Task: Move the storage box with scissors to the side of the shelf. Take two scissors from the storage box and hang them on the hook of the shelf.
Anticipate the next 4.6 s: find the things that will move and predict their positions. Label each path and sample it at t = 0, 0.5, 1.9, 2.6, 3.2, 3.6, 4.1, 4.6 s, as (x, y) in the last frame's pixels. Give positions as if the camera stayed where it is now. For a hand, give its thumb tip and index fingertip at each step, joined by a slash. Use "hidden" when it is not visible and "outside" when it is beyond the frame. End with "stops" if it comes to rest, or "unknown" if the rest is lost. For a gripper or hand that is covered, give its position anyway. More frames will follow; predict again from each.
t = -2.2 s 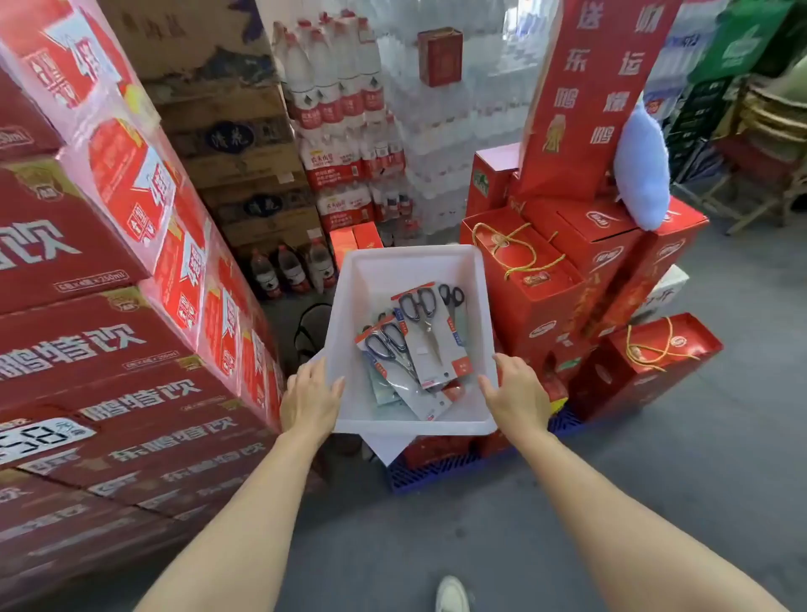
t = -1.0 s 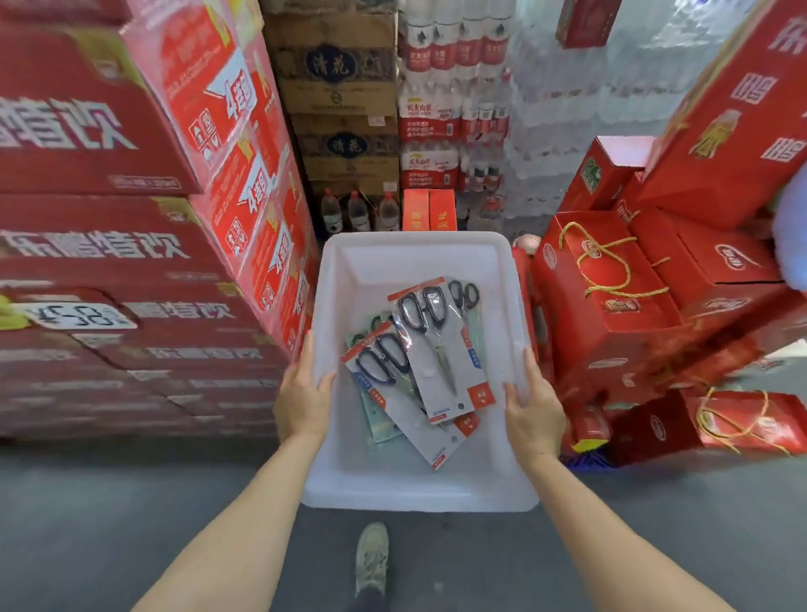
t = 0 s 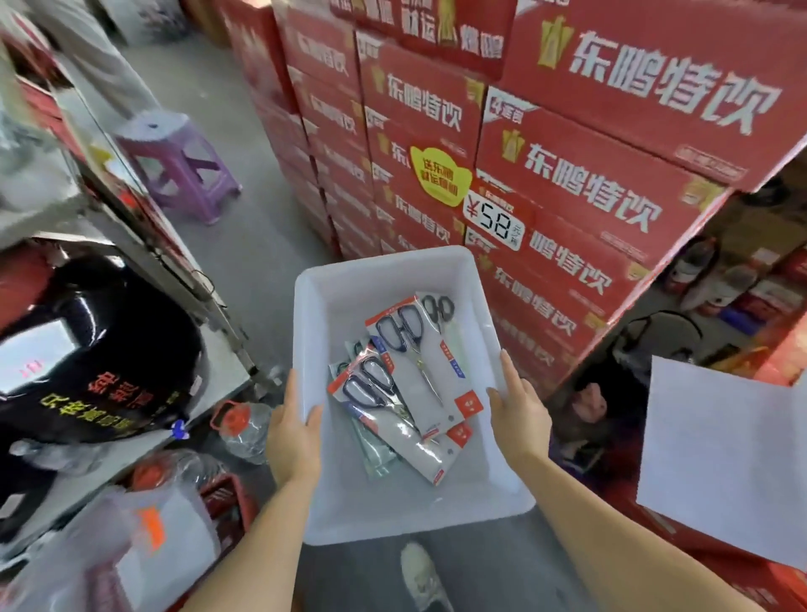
white plastic storage box: (403, 394) (326, 267) (187, 127) (158, 98) (153, 112) (156, 130) stops
large scissors on red-and-white card: (422, 366) (422, 366) (422, 366) (422, 366) (422, 366) (422, 366) (149, 107) (146, 104)
left hand: (317, 405)/(290, 371) (252, 280)/(222, 255) (134, 123)/(109, 110) (108, 87)/(89, 79) (107, 103)/(92, 95) (112, 118)/(98, 111) (143, 113)/(144, 95) (141, 100)/(148, 102)
right hand: (495, 385)/(508, 347) (390, 233)/(393, 205) (220, 86)/(217, 71) (181, 60)/(181, 48) (170, 77)/(171, 69) (172, 96)/(173, 88) stops

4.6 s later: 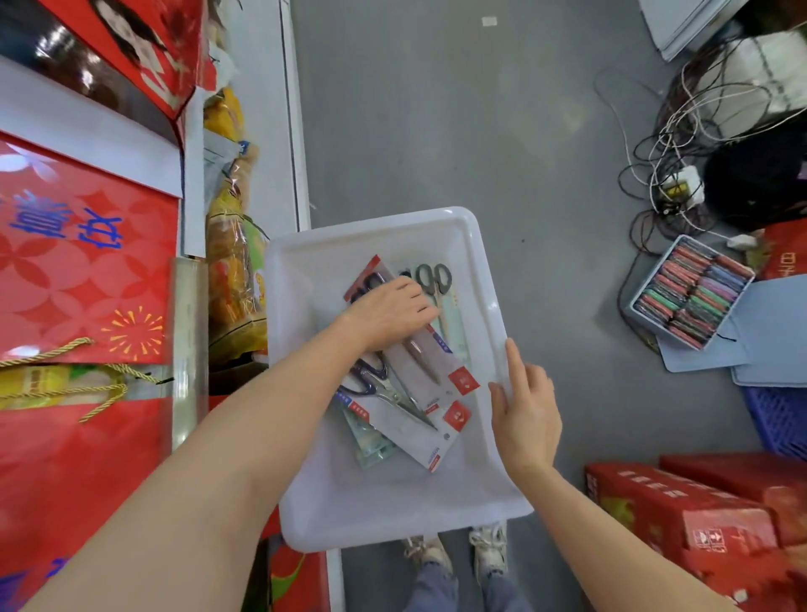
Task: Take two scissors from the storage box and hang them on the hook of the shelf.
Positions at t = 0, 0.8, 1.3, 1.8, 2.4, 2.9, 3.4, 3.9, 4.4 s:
large scissors on red-and-white card: (411, 334) (432, 329) (503, 352) (494, 364) (512, 382) (426, 406) hidden hidden hidden
large scissors on red-and-white card: (397, 406) (397, 406) (385, 399) (392, 405) (361, 462) (216, 469) hidden hidden hidden
left hand: (403, 316)/(418, 318) (394, 328)/(398, 322) (387, 402)/(413, 375) (380, 420)/(378, 340) (363, 451)/(347, 430) (219, 505)/(129, 417) unknown
right hand: (493, 387)/(512, 343) (451, 342)/(465, 361) (523, 361)/(534, 383) (515, 373)/(530, 399) (539, 389)/(550, 417) (462, 404)/(460, 368) unknown

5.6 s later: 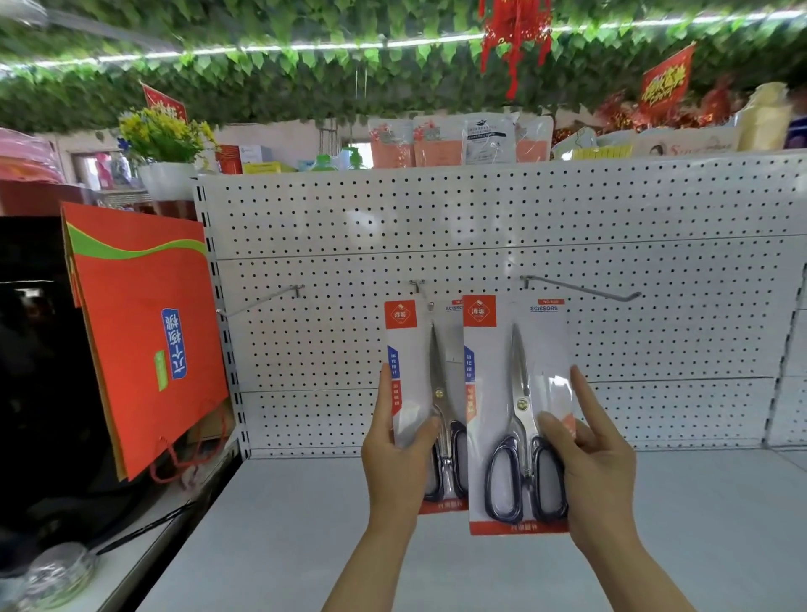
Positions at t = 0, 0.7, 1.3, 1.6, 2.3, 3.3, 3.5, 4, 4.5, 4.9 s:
large scissors on red-and-white card: (520, 411) (449, 412) (430, 392) (432, 376) (431, 377) hidden hidden hidden hidden hidden
large scissors on red-and-white card: (431, 404) (425, 381) hidden hidden hidden hidden hidden hidden hidden hidden
left hand: (436, 419)/(390, 365) (396, 370)/(388, 370) (439, 341)/(426, 289) (438, 346)/(423, 293) (460, 374)/(435, 290) outside outside outside outside outside
right hand: (542, 415)/(573, 368) (468, 406)/(497, 360) (445, 390)/(449, 382) (444, 383)/(449, 398) (505, 392)/(540, 356) outside outside outside outside outside

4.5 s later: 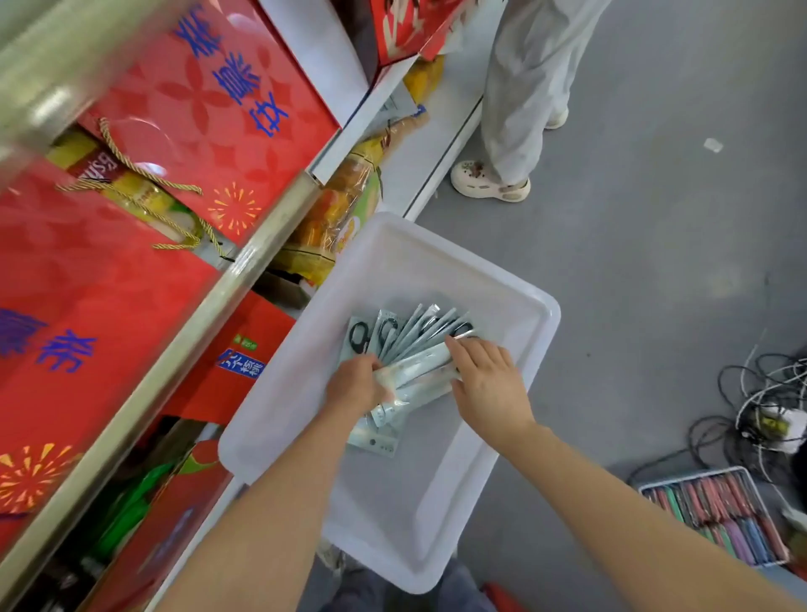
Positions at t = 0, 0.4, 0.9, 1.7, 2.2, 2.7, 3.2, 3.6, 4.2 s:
small scissors in pale green pack: hidden (360, 369) (362, 388) (132, 390) hidden hidden hidden hidden hidden
small scissors in pale green pack: hidden (405, 387) (400, 376) (207, 325) hidden hidden hidden hidden hidden
left hand: (391, 398)/(381, 374) (357, 365)/(341, 333) (369, 391)/(345, 407) (112, 368)/(39, 344) unknown
right hand: (470, 388)/(455, 345) (397, 418)/(405, 378) (408, 360)/(412, 353) (213, 284)/(205, 219) unknown

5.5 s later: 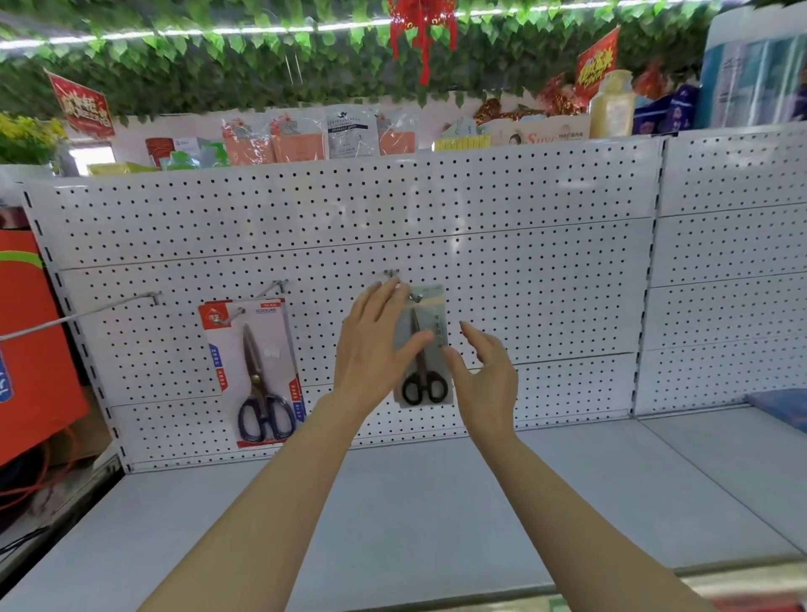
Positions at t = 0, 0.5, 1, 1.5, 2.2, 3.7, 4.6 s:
small scissors in pale green pack: (421, 346) (406, 365) (406, 365) (406, 365) (406, 365) (406, 365) hidden
small scissors in pale green pack: hidden hidden outside outside outside (518, 527) (432, 373)
small scissors in pale green pack: hidden hidden outside outside outside (655, 587) (521, 412)
left hand: (428, 325)/(401, 279) (516, 385)/(492, 319) outside outside outside (493, 520)/(448, 467) (415, 357)/(384, 324)
right hand: (446, 344)/(461, 320) (558, 385)/(578, 333) outside outside outside (669, 561)/(676, 500) (539, 393)/(562, 354)

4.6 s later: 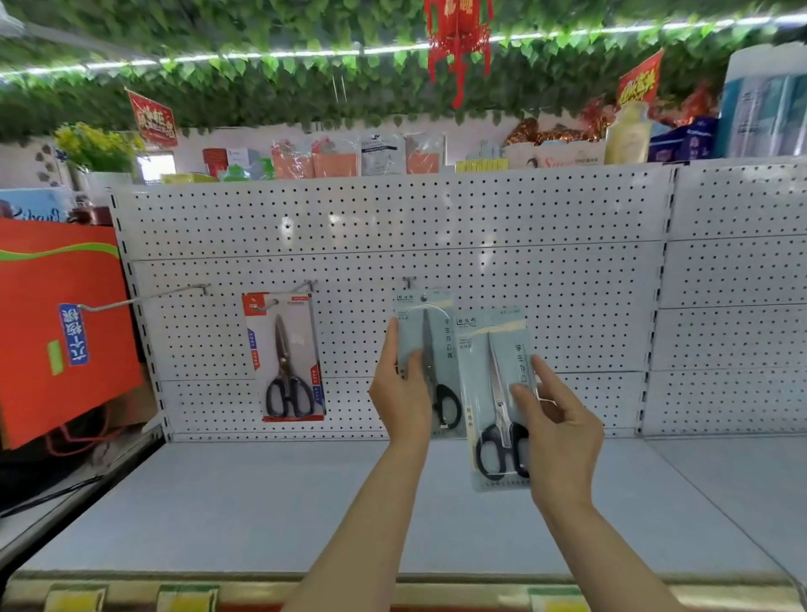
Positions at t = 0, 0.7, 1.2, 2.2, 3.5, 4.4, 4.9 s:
small scissors in pale green pack: (429, 363) (411, 346) hidden hidden hidden hidden hidden
small scissors in pale green pack: (497, 397) (455, 386) (426, 360) (426, 355) hidden hidden hidden
left hand: (416, 349)/(391, 318) (395, 339)/(375, 315) (424, 327)/(407, 287) (436, 337)/(423, 288) outside outside outside
right hand: (515, 384)/(537, 351) (472, 373)/(488, 344) (441, 352)/(455, 330) (472, 353)/(497, 317) outside outside outside

